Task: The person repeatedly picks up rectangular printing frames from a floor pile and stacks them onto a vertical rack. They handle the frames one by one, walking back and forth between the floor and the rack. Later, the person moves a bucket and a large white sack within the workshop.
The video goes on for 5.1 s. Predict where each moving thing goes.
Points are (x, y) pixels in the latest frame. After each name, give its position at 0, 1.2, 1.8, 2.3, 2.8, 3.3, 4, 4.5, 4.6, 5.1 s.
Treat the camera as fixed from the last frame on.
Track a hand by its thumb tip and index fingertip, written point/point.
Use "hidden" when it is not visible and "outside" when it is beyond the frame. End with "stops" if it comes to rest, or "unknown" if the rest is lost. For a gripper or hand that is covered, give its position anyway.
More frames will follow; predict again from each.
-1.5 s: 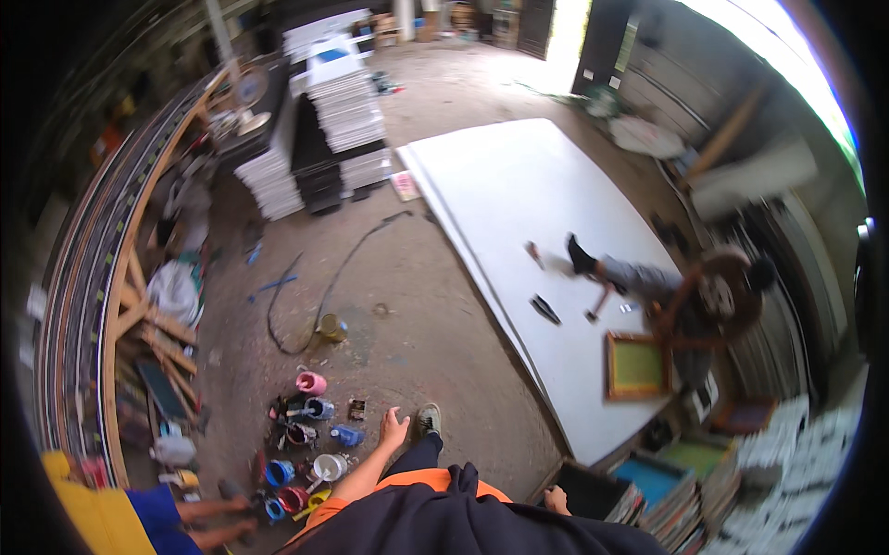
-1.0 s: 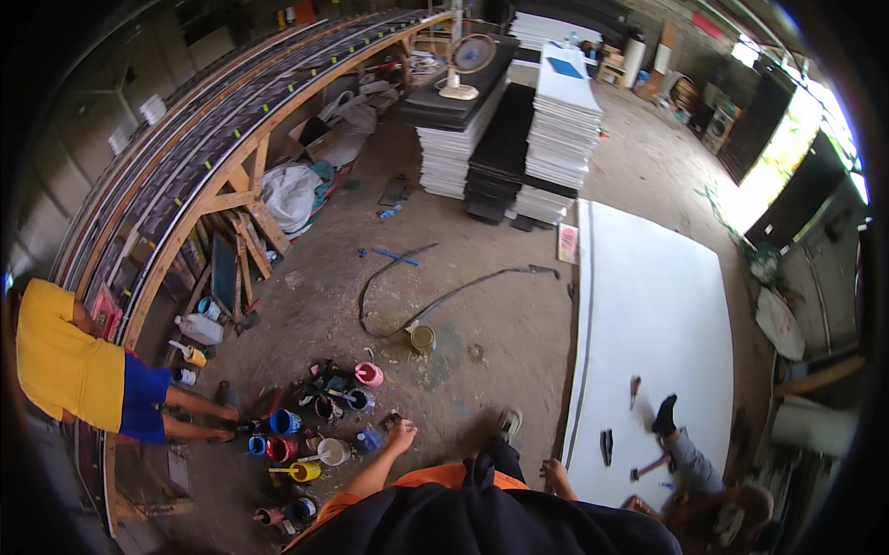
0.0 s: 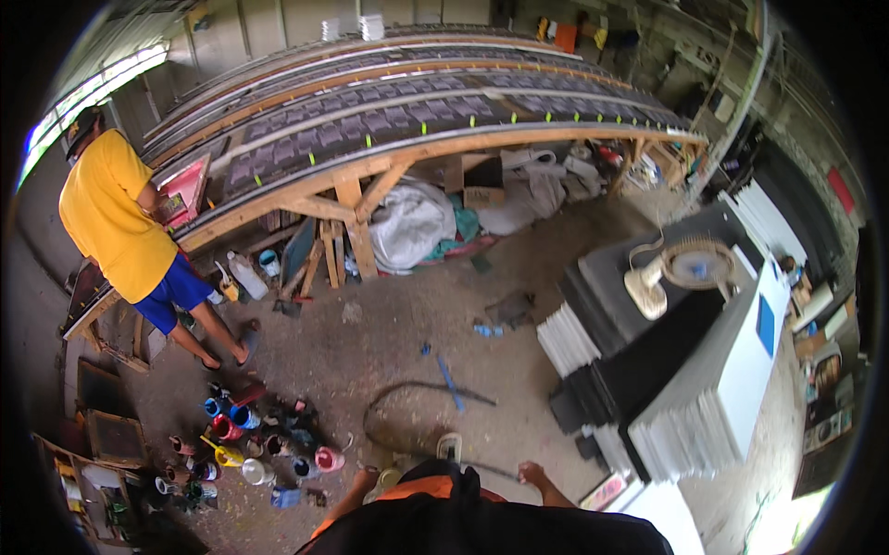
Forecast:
left hand: (386, 474)/(382, 470) (452, 239)/(451, 240) (540, 204)/(539, 205) (569, 193)/(566, 193) (621, 187)/(620, 188) (651, 179)/(650, 180) (687, 195)/(686, 197) (718, 222)/(718, 225) (716, 224)/(716, 228) (698, 239)/(696, 243)
right hand: (519, 470)/(520, 470) (518, 301)/(520, 305) (552, 286)/(551, 290) (622, 213)/(621, 215) (637, 241)/(636, 245) (664, 226)/(665, 228) (673, 216)/(672, 220) stops

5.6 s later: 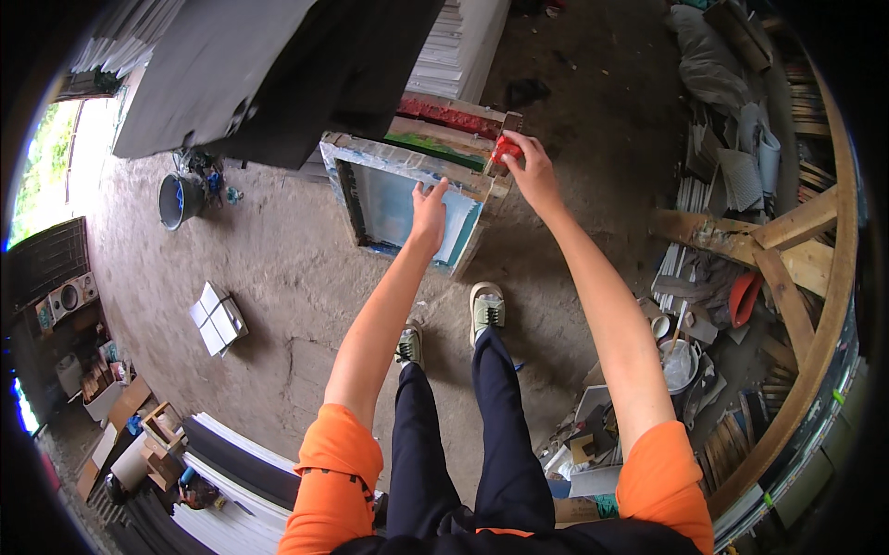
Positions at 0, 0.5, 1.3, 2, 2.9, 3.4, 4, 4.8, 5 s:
pair of wooden printing frames with blue and green mesh: (413, 201) (402, 206) (387, 277) (466, 348) (765, 119) hidden hidden hidden hidden
left hand: (444, 179)/(425, 181) (430, 197)/(415, 208) (373, 299)/(364, 291) (493, 465)/(452, 392) unknown
right hand: (507, 156)/(509, 133) (487, 191)/(496, 177) (407, 297)/(400, 268) (556, 476)/(581, 444) unknown

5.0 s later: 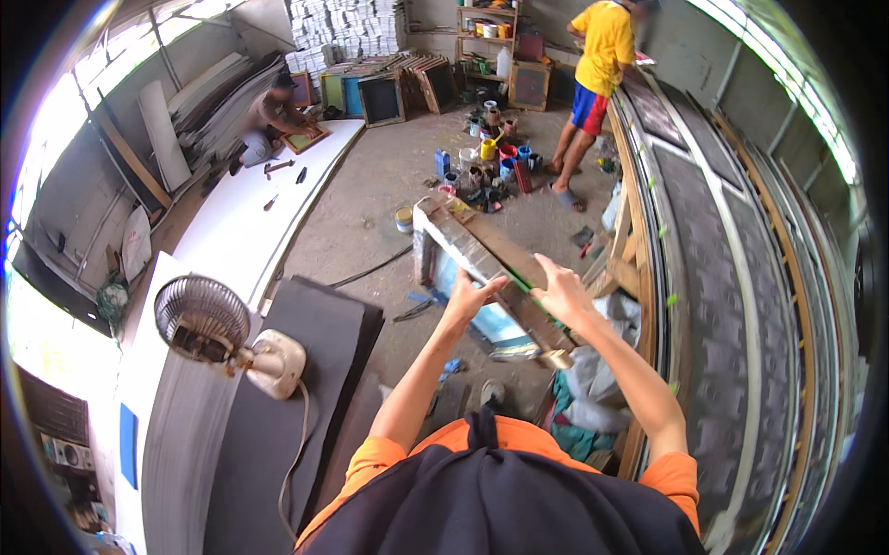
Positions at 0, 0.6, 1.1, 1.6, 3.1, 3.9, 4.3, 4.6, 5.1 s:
pair of wooden printing frames with blue and green mesh: (489, 282) (397, 187) (329, 146) (315, 113) (378, 88) (382, 109) stops
left hand: (504, 281)/(481, 264) (397, 158)/(382, 168) (330, 117)/(319, 127) (312, 89)/(305, 99) (374, 73)/(370, 79) (377, 93)/(376, 99) (377, 93)/(376, 99) (378, 93)/(377, 99) (372, 86)/(366, 90)
right hand: (537, 293)/(542, 257) (423, 157)/(416, 140) (350, 113)/(344, 104) (333, 85)/(329, 79) (389, 67)/(385, 64) (389, 88)/(384, 85) (389, 87)/(384, 84) (389, 86)/(384, 84) (394, 75)/(391, 74)

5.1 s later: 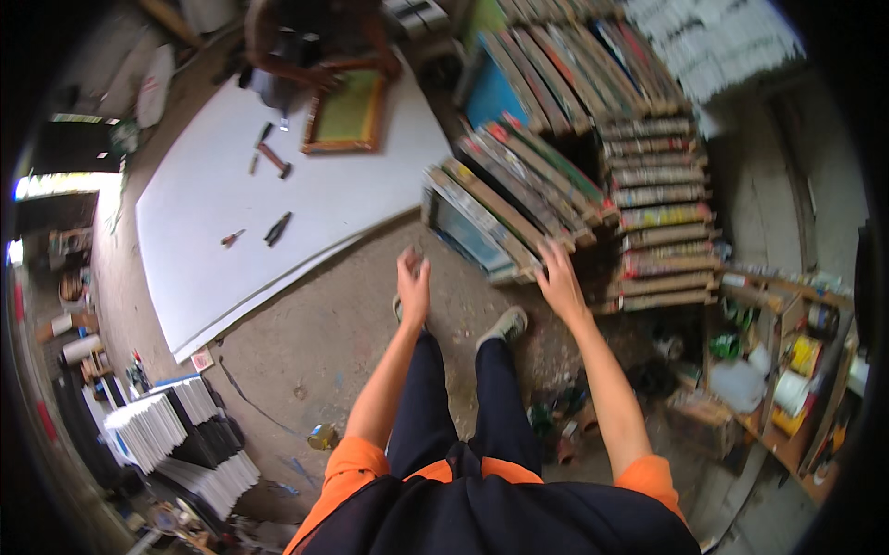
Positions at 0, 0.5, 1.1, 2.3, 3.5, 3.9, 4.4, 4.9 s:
left hand: (426, 263)/(411, 250) (330, 408)/(327, 403) (304, 456)/(307, 455) (277, 502)/(279, 500) (278, 546)/(279, 545) (259, 539)/(261, 538) (245, 535)/(247, 534) (213, 522)/(214, 521)
right hand: (537, 269)/(542, 245) (441, 340)/(440, 330) (291, 337)/(295, 332) (233, 458)/(235, 455) (258, 496)/(259, 493) (245, 503)/(245, 500) (209, 504)/(210, 502) (200, 492)/(201, 488)

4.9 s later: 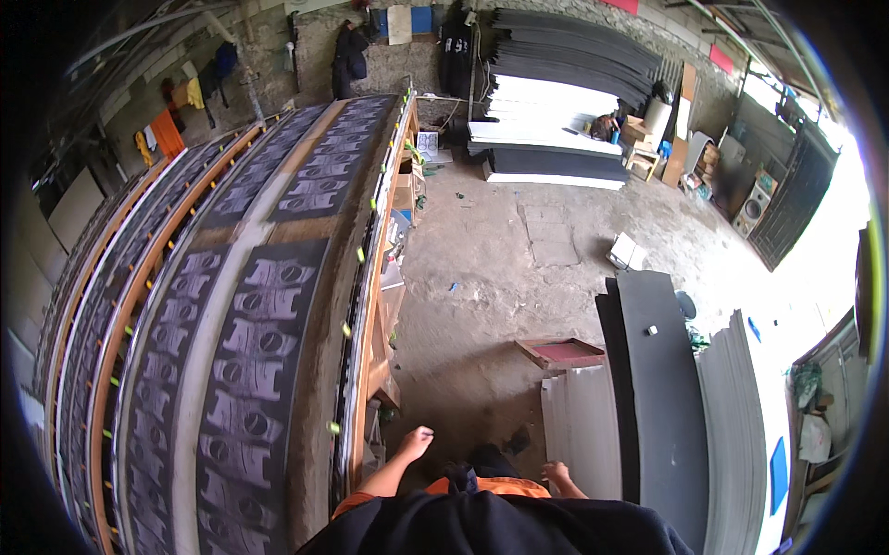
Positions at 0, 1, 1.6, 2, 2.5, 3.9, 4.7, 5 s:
wooden printing frame with red mesh: (563, 354) (563, 354) (563, 354) (563, 354) (563, 354) (543, 271) (529, 417) (531, 532)
left hand: (432, 436)/(429, 432) (455, 236)/(450, 238) (547, 232)/(550, 235) (551, 258)/(553, 263) (567, 315)/(570, 320) (544, 258)/(559, 263) (567, 407)/(588, 426) (570, 525)/(590, 547)
right hand: (540, 470)/(541, 466) (529, 308)/(530, 314) (465, 320)/(465, 321) (500, 314)/(500, 319) (543, 359)/(532, 382) (506, 252)/(490, 272) (441, 458)/(416, 481) outside

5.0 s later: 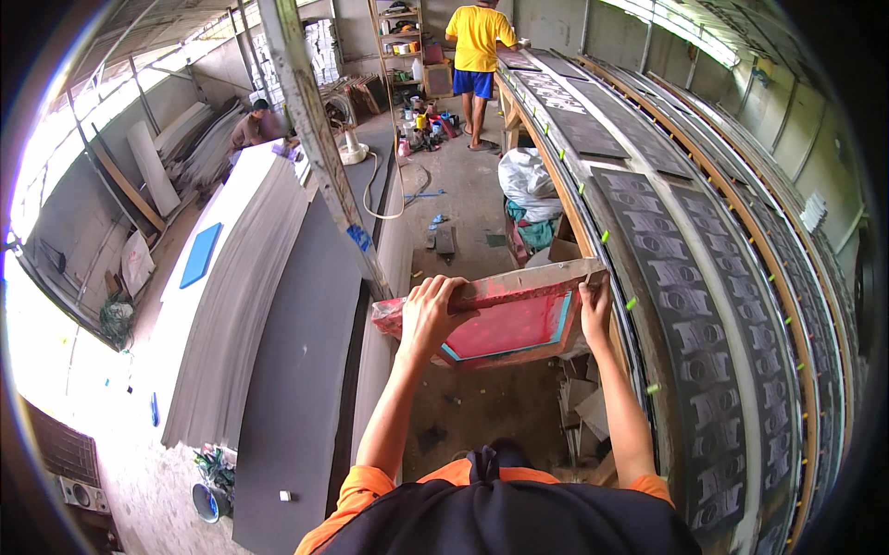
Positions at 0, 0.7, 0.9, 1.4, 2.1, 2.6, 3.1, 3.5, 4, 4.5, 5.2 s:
wooden printing frame with red mesh: (493, 319) (487, 164) (478, 139) (460, 99) (424, 79) (374, 77) (343, 82) (329, 80) (323, 78) (330, 82) (339, 103)
left hand: (474, 313)/(463, 284) (478, 152)/(465, 140) (470, 130)/(456, 121) (453, 95)/(443, 90) (419, 78)/(412, 74) (368, 75)/(361, 72) (337, 80)/(333, 76) (326, 79)/(323, 75) (321, 78)/(319, 75) (327, 83)/(326, 80) (336, 105)/(335, 103)
right hand: (580, 283)/(595, 266) (526, 136)/(531, 132) (510, 111)/(514, 108) (480, 77)/(483, 71) (434, 65)/(435, 60) (385, 65)/(385, 61) (355, 70)/(356, 66) (343, 70)/(346, 68) (338, 70)/(340, 67) (343, 76)/(345, 74) (351, 99)/(353, 96)

